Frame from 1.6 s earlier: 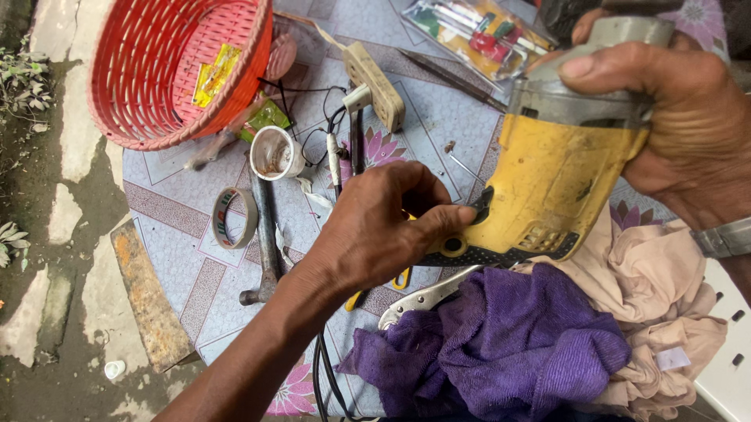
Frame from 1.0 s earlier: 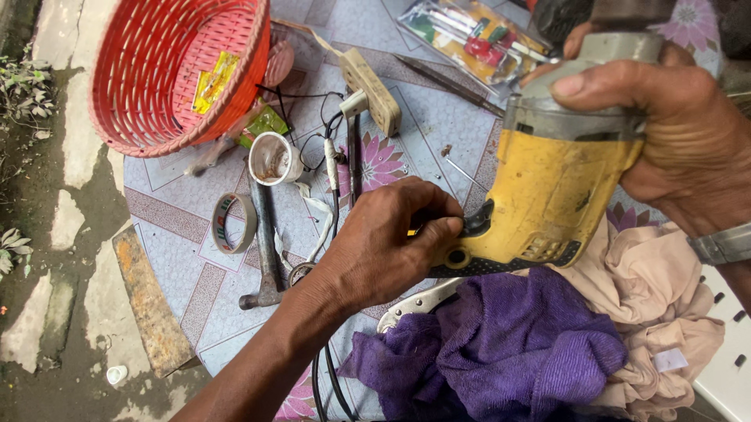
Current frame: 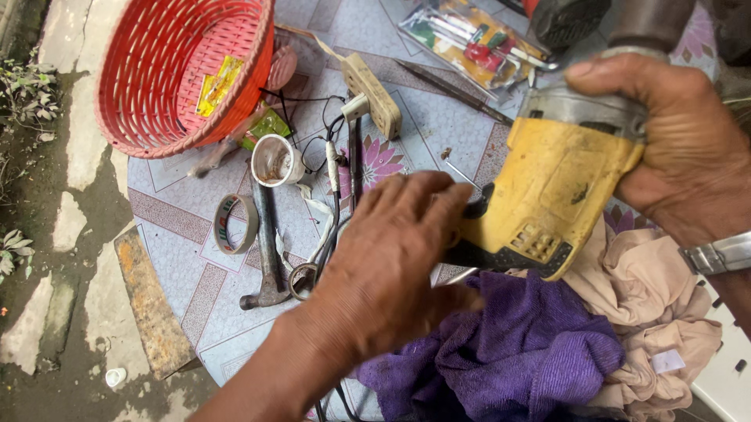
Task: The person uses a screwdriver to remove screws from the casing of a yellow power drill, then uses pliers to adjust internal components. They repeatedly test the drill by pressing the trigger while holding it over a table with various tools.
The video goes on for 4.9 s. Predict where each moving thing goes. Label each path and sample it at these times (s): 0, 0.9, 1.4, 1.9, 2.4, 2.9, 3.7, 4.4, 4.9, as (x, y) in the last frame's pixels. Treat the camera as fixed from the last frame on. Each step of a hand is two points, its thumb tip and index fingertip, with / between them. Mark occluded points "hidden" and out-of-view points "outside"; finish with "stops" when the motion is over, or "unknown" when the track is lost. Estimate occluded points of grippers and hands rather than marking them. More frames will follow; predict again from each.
yellow power drill: (563, 176) (544, 201) (547, 205) (544, 208) (543, 207) (543, 207) (580, 195) (583, 194) (578, 201)
left hand: (471, 300)/(466, 183) (447, 271)/(477, 186) (449, 265)/(477, 189) (445, 266)/(476, 200) (451, 256)/(475, 198) (454, 255)/(473, 202) (453, 218)/(425, 189) (469, 221)/(453, 222) (455, 236)/(450, 233)
right hand: (585, 73)/(576, 67) (565, 107)/(554, 120) (569, 110)/(557, 120) (563, 120)/(552, 130) (562, 118)/(550, 129) (562, 116)/(551, 127) (628, 87)/(621, 83) (641, 79)/(634, 71) (621, 94)/(604, 93)

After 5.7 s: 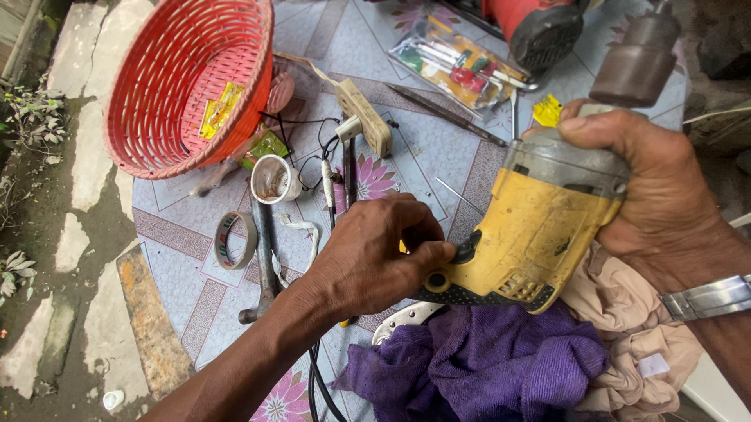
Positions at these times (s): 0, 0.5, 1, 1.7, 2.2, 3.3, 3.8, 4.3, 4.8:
yellow power drill: (547, 217) (541, 218) (528, 215) (520, 224) stops
left hand: (447, 252)/(430, 252) (445, 257)/(435, 231) (440, 263)/(464, 191) (439, 268)/(456, 208) (433, 276)/(456, 207) (441, 278)/(460, 209) (442, 275)/(461, 212) (440, 282)/(462, 211) (429, 283)/(462, 208)
right hand: (578, 127)/(565, 128) (573, 125)/(569, 121) (548, 126)/(536, 137) (541, 138)/(529, 153) (540, 140)/(529, 153) (543, 138)/(529, 153) (546, 141)/(532, 155) stops

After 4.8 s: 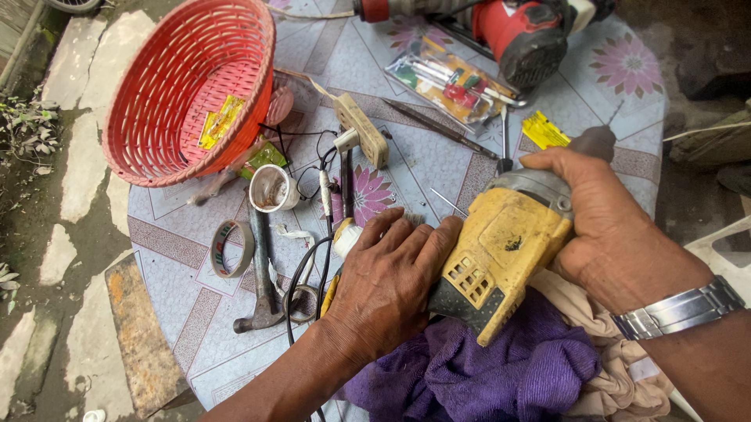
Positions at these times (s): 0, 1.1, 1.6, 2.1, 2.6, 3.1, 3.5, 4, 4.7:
yellow power drill: (510, 232) (512, 230) (513, 236) (510, 243) (521, 228) (536, 214) (527, 224) stops
left hand: (424, 289)/(455, 215) (436, 285)/(452, 223) (439, 337)/(433, 214) (424, 255)/(417, 261) (429, 258)/(414, 257) (428, 246)/(418, 243) (418, 254)/(424, 248) (426, 251)/(418, 245) (421, 253)/(429, 245)
right hand: (531, 158)/(518, 170) (530, 154)/(521, 167) (533, 158)/(527, 170) (524, 161)/(519, 165) (542, 131)/(546, 124) (576, 108)/(564, 107) (557, 122)/(551, 114) (556, 115)/(548, 110) (563, 121)/(558, 118)

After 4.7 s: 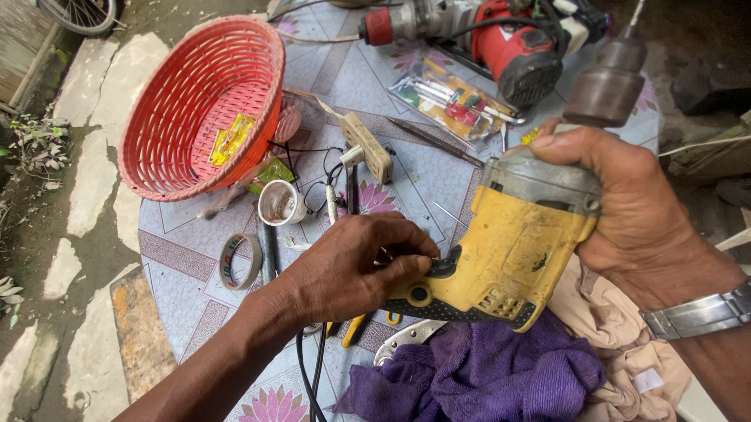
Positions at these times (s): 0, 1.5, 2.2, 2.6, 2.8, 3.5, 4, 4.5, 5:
yellow power drill: (524, 238) (516, 259) (506, 280) (510, 281) stops
left hand: (420, 267)/(427, 260) (432, 320)/(457, 236) (437, 336)/(448, 270) (436, 338)/(450, 272) (435, 345)/(448, 269) (425, 362)/(449, 268) (428, 338)/(451, 272) (437, 335)/(450, 273) (433, 332)/(448, 273)
right hand: (552, 144)/(547, 141) (529, 178)/(520, 187) (522, 205)/(514, 214) (527, 206)/(517, 218) (530, 204)/(520, 218) stops

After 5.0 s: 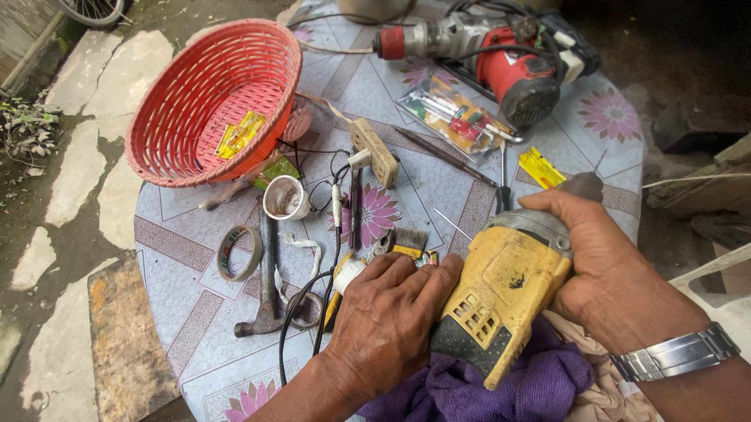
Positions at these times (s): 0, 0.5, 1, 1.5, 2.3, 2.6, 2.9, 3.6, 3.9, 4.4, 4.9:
yellow power drill: (513, 270) (513, 272) (512, 273) (505, 276) (482, 276) (480, 284) (495, 275) (467, 237) (467, 224) stops
black and yellow screwdriver: (503, 190) (503, 190) (503, 190) (503, 190) (503, 190) (503, 190) (503, 190) (503, 190) (497, 190) (510, 198) (515, 203)
left hand: (434, 314)/(454, 255) (433, 334)/(457, 261) (439, 330)/(457, 259) (432, 334)/(453, 266) (450, 398)/(431, 250) (493, 340)/(419, 268) (515, 328)/(428, 249) (463, 293)/(395, 266) (463, 285)/(382, 255) (460, 283)/(378, 257) (453, 278)/(382, 256)
right hand: (529, 200)/(515, 215) (530, 202)/(516, 217) (530, 204)/(517, 215) (520, 205)/(509, 216) (489, 204)/(484, 212) (460, 215)/(459, 222) (455, 216)/(452, 223) (493, 211)/(488, 219) (489, 228)/(509, 231) (499, 244)/(519, 247) (464, 276)/(467, 264)

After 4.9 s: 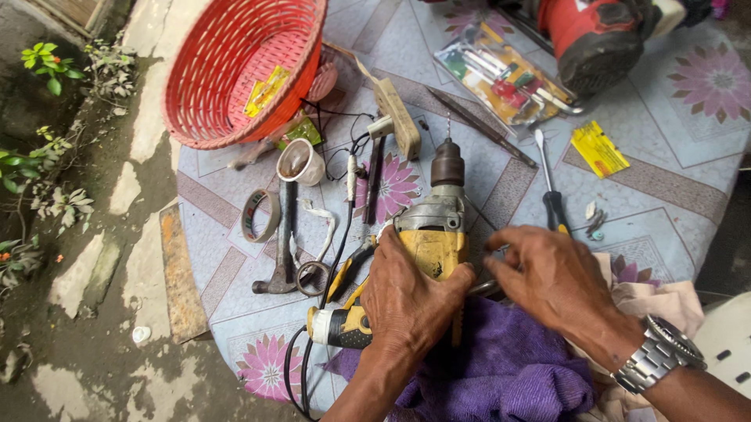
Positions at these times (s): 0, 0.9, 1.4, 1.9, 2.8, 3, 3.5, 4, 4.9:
yellow power drill: (434, 254) (410, 241) (407, 232) (409, 236) (406, 287) stops
pointed steel chisel bit: (481, 127) (481, 127) (469, 119) (478, 127) (430, 169) (433, 181) (421, 180) (585, 126) (675, 98)
flat steel chisel bit: (374, 179) (374, 179) (374, 179) (374, 179) (377, 152) (381, 153) (391, 163) (570, 126) (644, 101)
left hand: (465, 271)/(396, 236) (460, 252)/(389, 223) (463, 246)/(393, 219) (473, 242)/(390, 217) (372, 189)/(367, 192) (368, 170)/(369, 189) (412, 220)/(420, 225) (552, 211)/(534, 204) (592, 155)/(590, 125)
right hand: (485, 264)/(493, 250) (533, 152)/(543, 142) (500, 145)/(512, 132) (498, 158)/(528, 160) (435, 211)/(427, 186) (437, 215)/(427, 181) (433, 184)/(409, 184) (567, 155)/(549, 152) (646, 146)/(682, 108)

